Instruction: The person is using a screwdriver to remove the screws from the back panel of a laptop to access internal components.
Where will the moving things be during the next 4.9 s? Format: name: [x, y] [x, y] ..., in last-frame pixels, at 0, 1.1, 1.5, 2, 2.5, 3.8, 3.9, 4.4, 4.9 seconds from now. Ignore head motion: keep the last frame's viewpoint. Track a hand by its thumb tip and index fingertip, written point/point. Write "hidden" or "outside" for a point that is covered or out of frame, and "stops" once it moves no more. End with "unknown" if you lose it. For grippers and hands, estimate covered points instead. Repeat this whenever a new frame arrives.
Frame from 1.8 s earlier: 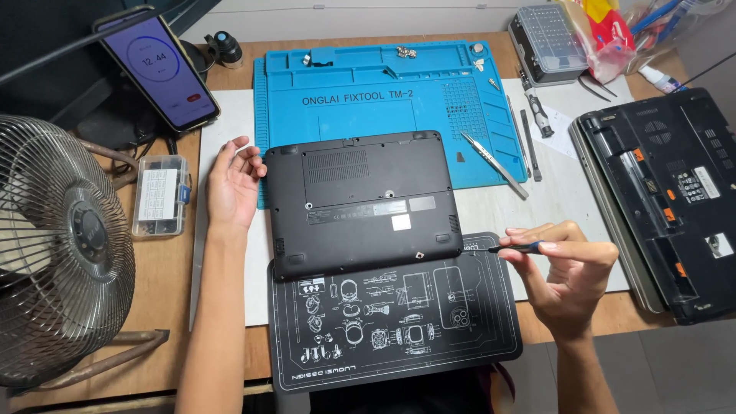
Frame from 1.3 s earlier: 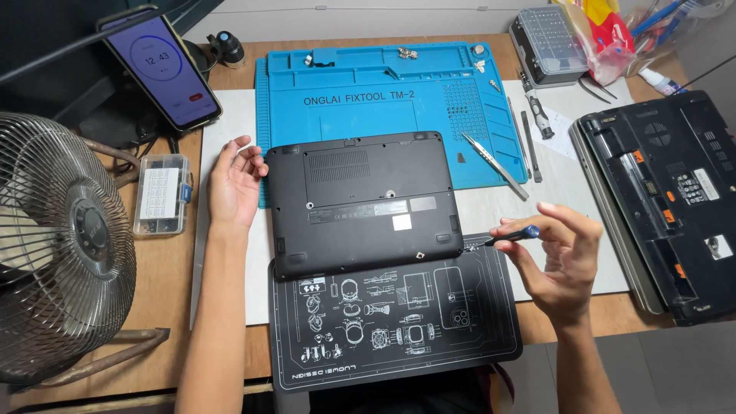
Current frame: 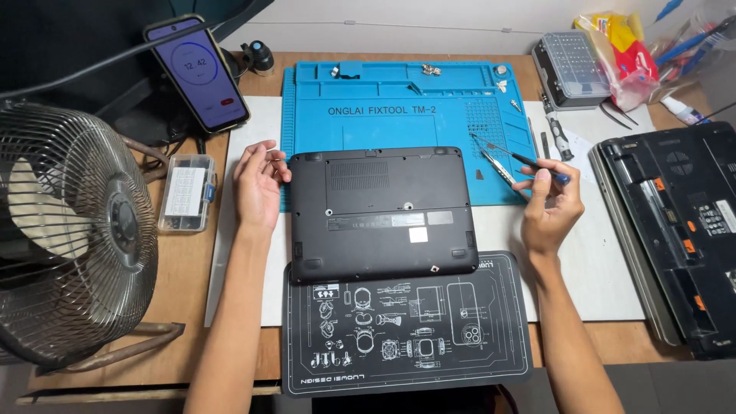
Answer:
black precision screwdriver with blue cap: [523, 160] [457, 194] [457, 194] [457, 194] [456, 195] [458, 187] [462, 184] [463, 181] [465, 178]
left hand: [264, 147]/[272, 143] [375, 206]/[377, 198] [374, 207]/[377, 197] [373, 201]/[373, 201] [374, 200]/[374, 203] [374, 202]/[370, 188] [362, 187]/[362, 182] [278, 138]/[289, 144] [277, 118]/[294, 138]
right hand: [545, 169]/[540, 165] [497, 191]/[482, 185] [498, 191]/[484, 184] [499, 192]/[485, 185] [498, 194]/[484, 186] [492, 191]/[487, 180] [496, 189]/[492, 178] [493, 190]/[496, 180] [497, 179]/[498, 168]

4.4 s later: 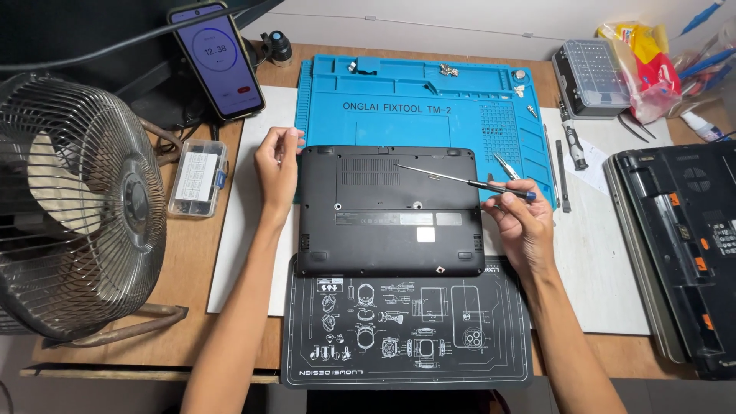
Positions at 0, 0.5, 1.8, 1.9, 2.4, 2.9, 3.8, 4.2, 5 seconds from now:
black precision screwdriver with blue cap: [476, 184] [478, 181] [290, 105] [290, 102] [277, 91] [285, 98] stops
left hand: [293, 129]/[304, 135] [294, 109]/[308, 130] [291, 111]/[298, 138] [291, 109]/[307, 129] [287, 117]/[299, 136] [288, 109]/[304, 132] [290, 111]/[304, 133] [287, 110]/[304, 130] [292, 117]/[300, 140]
right hand: [505, 195]/[509, 185] [511, 184]/[512, 173] [285, 111]/[293, 80] [297, 97]/[291, 68] [263, 94]/[271, 70] [279, 91]/[286, 71] [284, 97]/[290, 66] [280, 104]/[282, 74] [287, 100]/[286, 68]

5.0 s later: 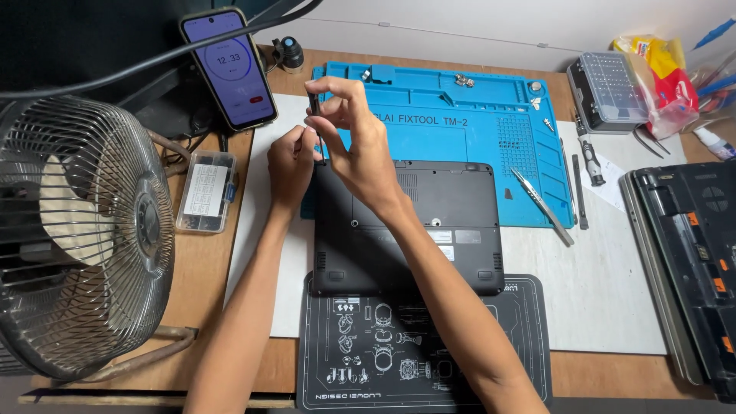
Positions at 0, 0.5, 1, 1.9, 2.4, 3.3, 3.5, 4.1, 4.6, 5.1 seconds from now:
black precision screwdriver with blue cap: [316, 117] [324, 112] [589, 135] [603, 168] [534, 164] [443, 173] stops
left hand: [308, 131]/[316, 154] [312, 128]/[317, 151] [317, 127]/[326, 152] [333, 162]/[337, 160] [360, 178]/[363, 179] [364, 186]/[369, 180] [367, 188]/[369, 181] [367, 189]/[363, 187] stops
right hand: [313, 120]/[315, 88] [314, 118]/[324, 75] [612, 128]/[637, 130] [625, 169]/[637, 175] [553, 167]/[571, 162] [468, 172]/[476, 163] [465, 172]/[474, 164] [464, 174]/[472, 165] [469, 174]/[477, 163] [465, 175]/[472, 167]

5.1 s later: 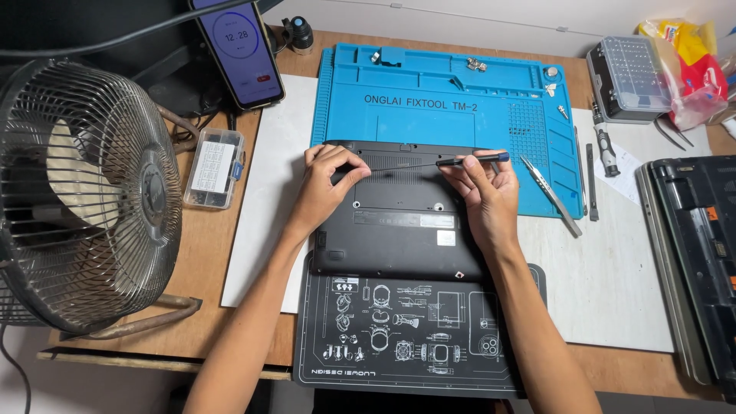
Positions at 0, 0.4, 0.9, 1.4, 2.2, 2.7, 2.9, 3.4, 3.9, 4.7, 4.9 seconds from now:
black precision screwdriver with blue cap: [445, 162] [449, 162] [421, 194] [322, 255] [298, 272] [305, 263] [310, 264] [303, 262] [298, 257] [301, 258] [310, 254]
left hand: [369, 170]/[367, 173] [349, 149]/[358, 150] [307, 130]/[331, 144] [309, 131]/[331, 146] [310, 130]/[332, 146] stops
right hand: [469, 159]/[477, 151] [474, 157]/[486, 146] [437, 182]/[488, 145] [331, 261]/[338, 245] [299, 290]/[296, 274] [305, 281]/[305, 263] [301, 279]/[307, 264] [303, 276]/[302, 264] [300, 270]/[297, 262] [304, 271]/[296, 259] [303, 268]/[291, 248]

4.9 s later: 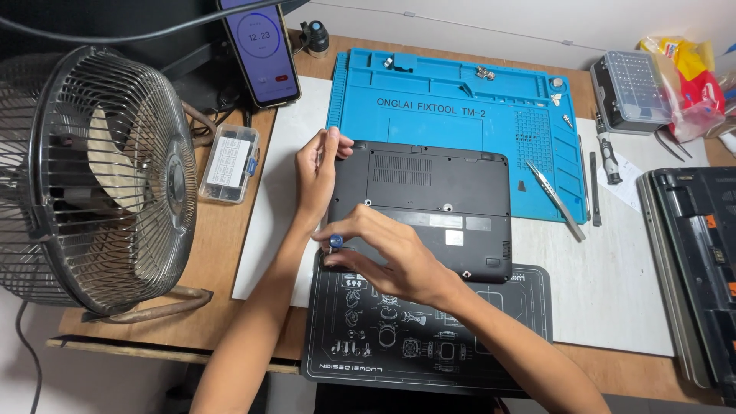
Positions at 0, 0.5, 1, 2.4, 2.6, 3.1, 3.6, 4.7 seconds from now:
black precision screwdriver with blue cap: [333, 244] [602, 155] [616, 161] [467, 181] [467, 181] [467, 180] [469, 179] [464, 182]
left hand: [334, 128]/[352, 146] [334, 131]/[353, 146] [338, 132]/[355, 147] [392, 182]/[393, 174] [393, 183]/[393, 177] [391, 181]/[392, 177] [389, 175]/[387, 176] [392, 182]/[386, 184]
right hand: [326, 258]/[316, 237] [648, 156]/[639, 155] [635, 167]/[645, 168] [482, 185]/[488, 174] stops

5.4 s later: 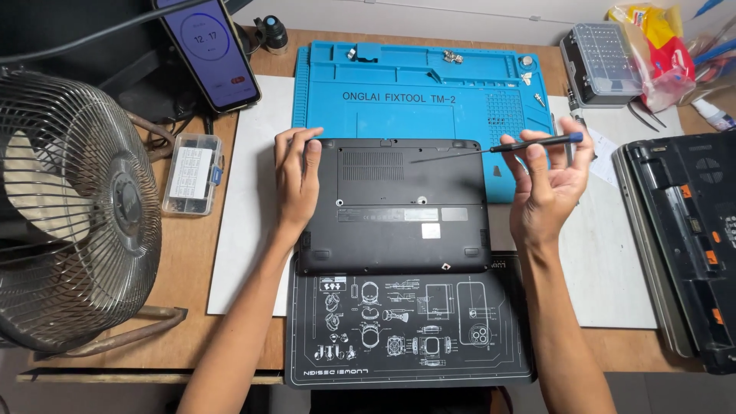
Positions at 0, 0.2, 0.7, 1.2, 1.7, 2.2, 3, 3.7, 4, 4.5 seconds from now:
black precision screwdriver with blue cap: [504, 148] [509, 134] [452, 120] [443, 105] [440, 103] [451, 105] [442, 103] [438, 103] [443, 95] [560, 135]
left hand: [312, 142]/[322, 133] [317, 147]/[325, 135] [324, 148]/[327, 138] [324, 148]/[327, 137] [326, 149]/[327, 139] [314, 107]/[327, 139] [319, 94]/[320, 143] [321, 97]/[323, 143] stops
right hand: [534, 144]/[564, 124] [532, 126]/[583, 119] [471, 112]/[493, 93] [440, 86]/[472, 71] [449, 82]/[466, 67] [453, 85]/[483, 68] [442, 89]/[470, 64] [439, 91]/[462, 68] [441, 95]/[464, 55] [587, 137]/[650, 145]

